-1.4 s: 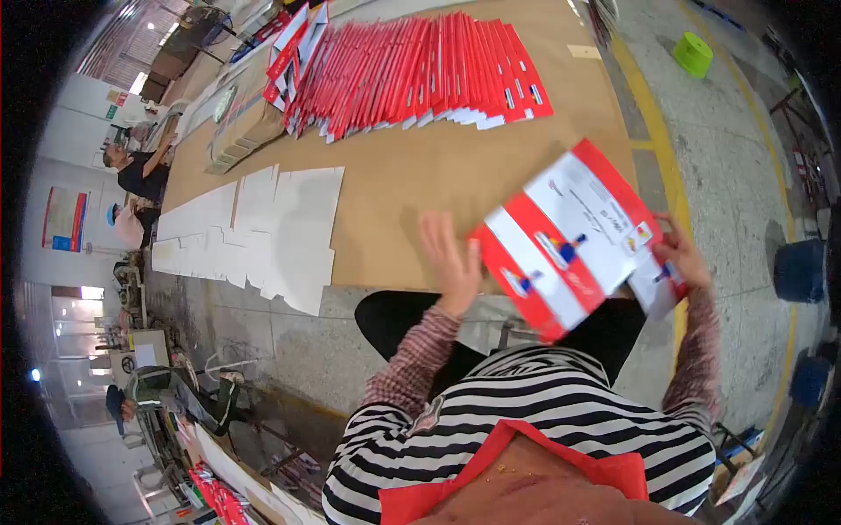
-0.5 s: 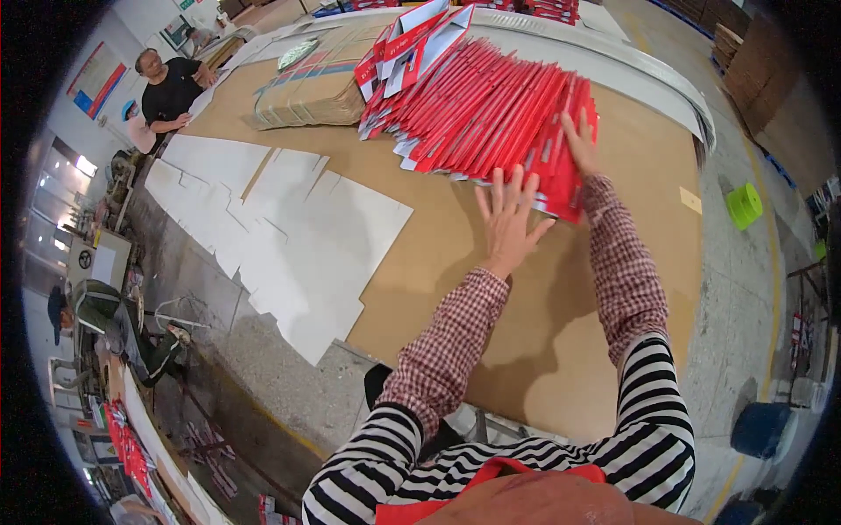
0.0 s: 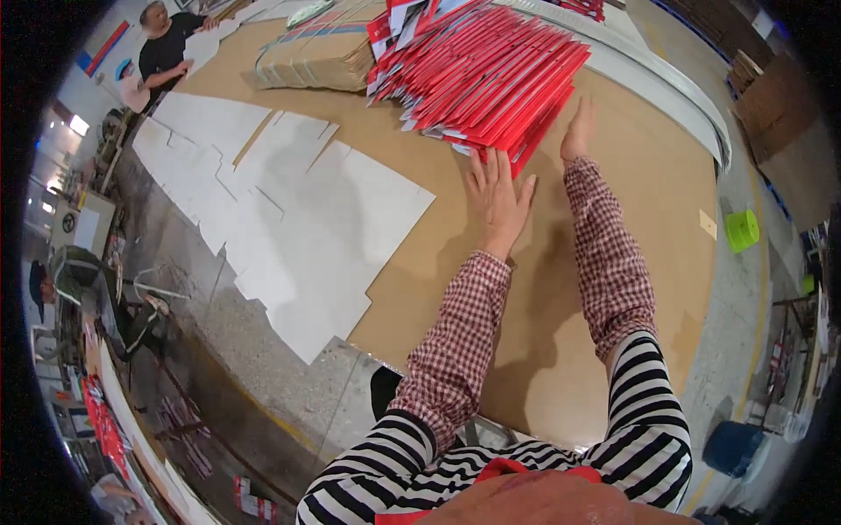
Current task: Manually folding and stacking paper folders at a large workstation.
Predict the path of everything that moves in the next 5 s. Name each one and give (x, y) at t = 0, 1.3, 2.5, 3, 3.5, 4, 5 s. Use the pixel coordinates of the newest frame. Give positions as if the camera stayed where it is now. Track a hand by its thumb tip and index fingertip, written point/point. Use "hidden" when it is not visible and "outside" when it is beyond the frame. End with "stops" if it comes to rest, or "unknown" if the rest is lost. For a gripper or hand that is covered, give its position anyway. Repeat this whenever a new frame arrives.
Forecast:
stack of red folded folders: (476, 76) (503, 59) stops
round metal plate of rubber bands: (310, 13) (310, 13) (310, 13) (310, 13) (310, 13) (310, 13) (310, 47)
left hand: (530, 178)/(497, 148) (536, 273)/(534, 247) (378, 417)/(395, 408) (219, 310)/(229, 308) (224, 106)/(228, 104) (292, 53)/(292, 57) (293, 47)/(296, 45)
right hand: (574, 89)/(575, 86) (551, 248)/(561, 219) (570, 280)/(570, 252) (563, 240)/(583, 223) (243, 128)/(242, 114) (221, 140)/(226, 128) (323, 50)/(333, 42)

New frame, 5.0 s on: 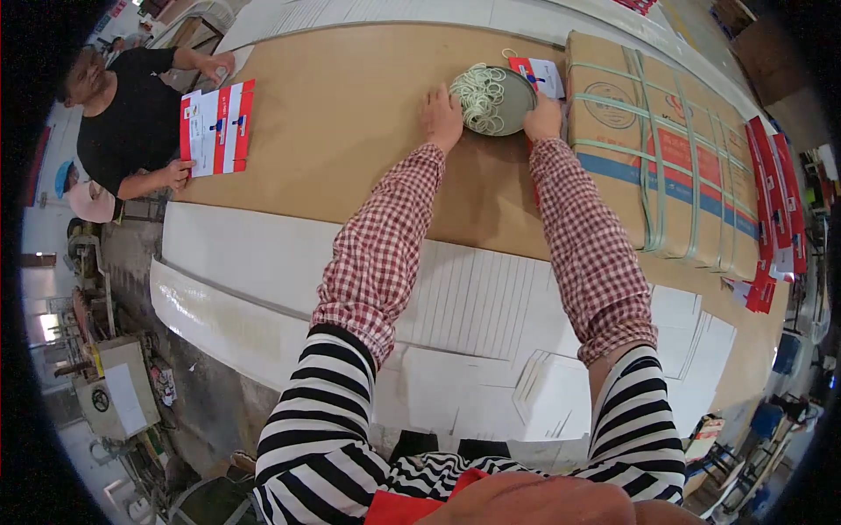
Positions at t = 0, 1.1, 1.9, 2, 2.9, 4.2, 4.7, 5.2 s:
round metal plate of rubber bands: (493, 100) (444, 125) (444, 126) (450, 123) (680, 142) stops
red and white paper folder: (541, 89) (541, 89) (541, 89) (541, 89) (538, 126) (524, 143) (533, 143) (550, 115)
left hand: (451, 94)/(438, 84) (442, 136)/(408, 104) (393, 125)/(386, 110) (384, 121)/(377, 105) (522, 86)/(510, 92) (467, 158)/(475, 116) (495, 133)/(496, 100) (519, 168)/(514, 164)
right hand: (521, 108)/(531, 94) (479, 57)/(482, 55) (497, 134)/(500, 119) (500, 132)/(503, 117) (681, 172)/(702, 158) (494, 180)/(506, 152) (500, 173)/(513, 147) (517, 126)/(541, 115)

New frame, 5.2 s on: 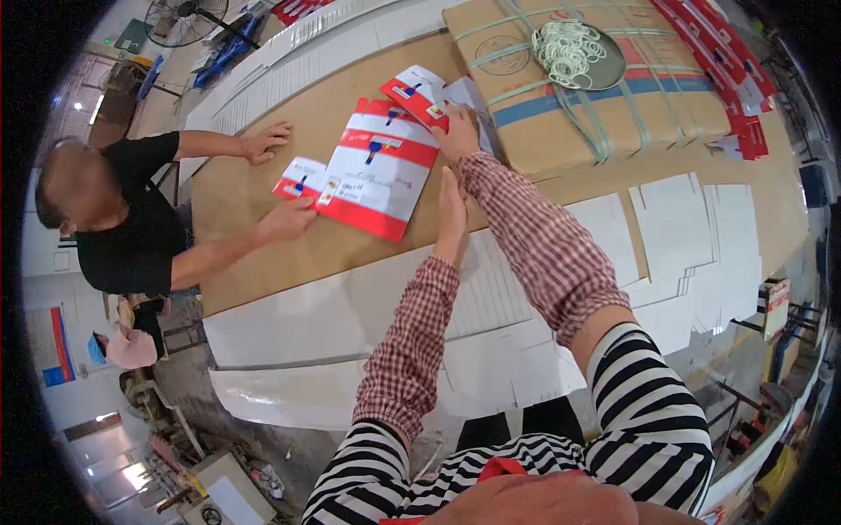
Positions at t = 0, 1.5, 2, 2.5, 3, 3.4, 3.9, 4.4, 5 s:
strapped brown paper bundle: (585, 81) (563, 99) (561, 93) (558, 99) (542, 100) (539, 75) (524, 76) (528, 89) (523, 95)
left hand: (448, 162)/(447, 159) (411, 130)/(440, 132) (449, 113)/(456, 118) (441, 121)/(450, 125) (422, 148)/(430, 150) (422, 145)/(427, 151) (425, 143)/(435, 145) (422, 152)/(432, 154) (418, 164)/(420, 166)
right hand: (433, 127)/(447, 106) (663, 156)/(655, 148) (611, 127)/(594, 118) (547, 140)/(544, 133) (546, 196)/(539, 180) (647, 166)/(651, 141) (642, 97)/(660, 87) (648, 110)/(665, 97) (630, 115)/(647, 113)

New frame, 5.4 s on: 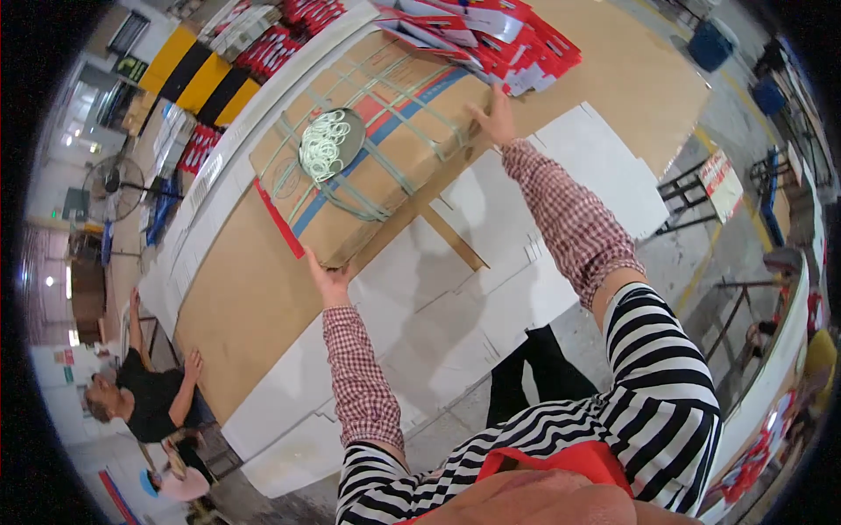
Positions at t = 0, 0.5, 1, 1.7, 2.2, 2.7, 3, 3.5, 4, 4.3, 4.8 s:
strapped brown paper bundle: (365, 147) (386, 131) stops
red and white paper folder: hidden hidden hidden hidden (540, 179) (551, 176) (572, 156) (579, 142) (612, 80) (633, 70) (636, 65)
left hand: (305, 247)/(319, 245) (481, 335)/(478, 327) (620, 241)/(598, 206) (606, 235)/(587, 209) (575, 233)/(568, 260) (582, 216)/(571, 231) (603, 197)/(592, 206) (603, 187)/(593, 192) (672, 143)/(669, 153) (658, 103)/(653, 82) (661, 89)/(655, 78)
right hand: (465, 107)/(494, 83) (606, 323)/(608, 291) (697, 304)/(705, 284) (652, 136)/(650, 119) (636, 108)/(631, 81) (645, 104)/(634, 78) (643, 116)/(627, 94) (627, 155)/(613, 153) (657, 65)/(658, 63) (674, 71)/(671, 67) (664, 69)/(655, 54)

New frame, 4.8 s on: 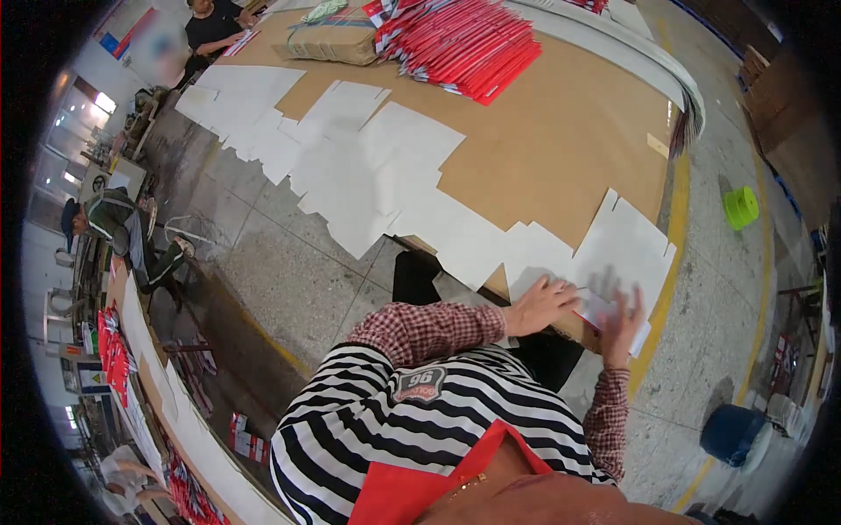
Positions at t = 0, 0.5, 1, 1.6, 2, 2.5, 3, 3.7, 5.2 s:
red and white paper folder: (578, 262) (584, 265) (584, 268) (586, 260) (576, 248) (575, 254) (579, 256) (591, 258) (602, 246)
left hand: (557, 310)/(572, 297) (530, 269)/(527, 255) (546, 340)/(575, 292) (525, 345)/(550, 313) (510, 275)/(511, 258) (465, 284)/(479, 267) (445, 271)/(443, 241) (516, 291)/(518, 261) (552, 239)/(562, 215)
right hand: (600, 311)/(619, 290) (577, 316)/(580, 295) (582, 317)/(591, 297) (585, 307)/(599, 269) (558, 309)/(583, 270) (508, 286)/(511, 261) (516, 306)/(510, 273) (516, 308)/(513, 285) (620, 325)/(636, 313)

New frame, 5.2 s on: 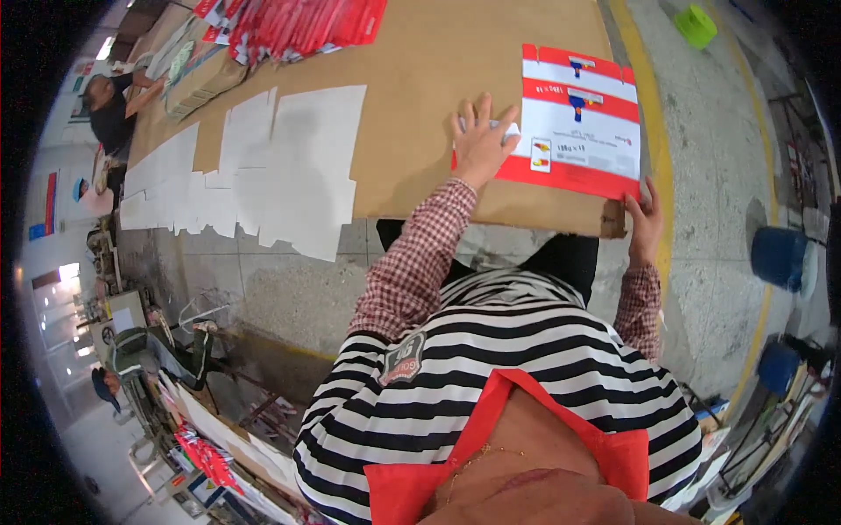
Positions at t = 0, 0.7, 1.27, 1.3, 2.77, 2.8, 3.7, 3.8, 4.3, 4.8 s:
red and white paper folder: (572, 125) (491, 94) (400, 20) (393, 25) (395, 4) stops
red and white paper folder: hidden (310, 163) (310, 163) (310, 163) (271, 131) (277, 117) (545, 144) (546, 141) (560, 151) (563, 159)
left hand: (516, 138)/(514, 109) (444, 181)/(421, 151) (452, 185)/(429, 159) (443, 188)/(422, 165) (220, 205)/(220, 180) (209, 196)/(206, 168) (549, 198)/(539, 195) (544, 186)/(539, 169) (506, 205)/(497, 178) (551, 251)/(563, 194)
right hand: (627, 199)/(640, 179) (588, 104)/(577, 77) (411, 17)/(420, 5) (389, 29)/(400, 17) (528, 165)/(526, 137) (526, 163)/(526, 133) (627, 198)/(638, 175) (621, 189)/(642, 163) (573, 213)/(566, 184) (658, 227)/(666, 219)

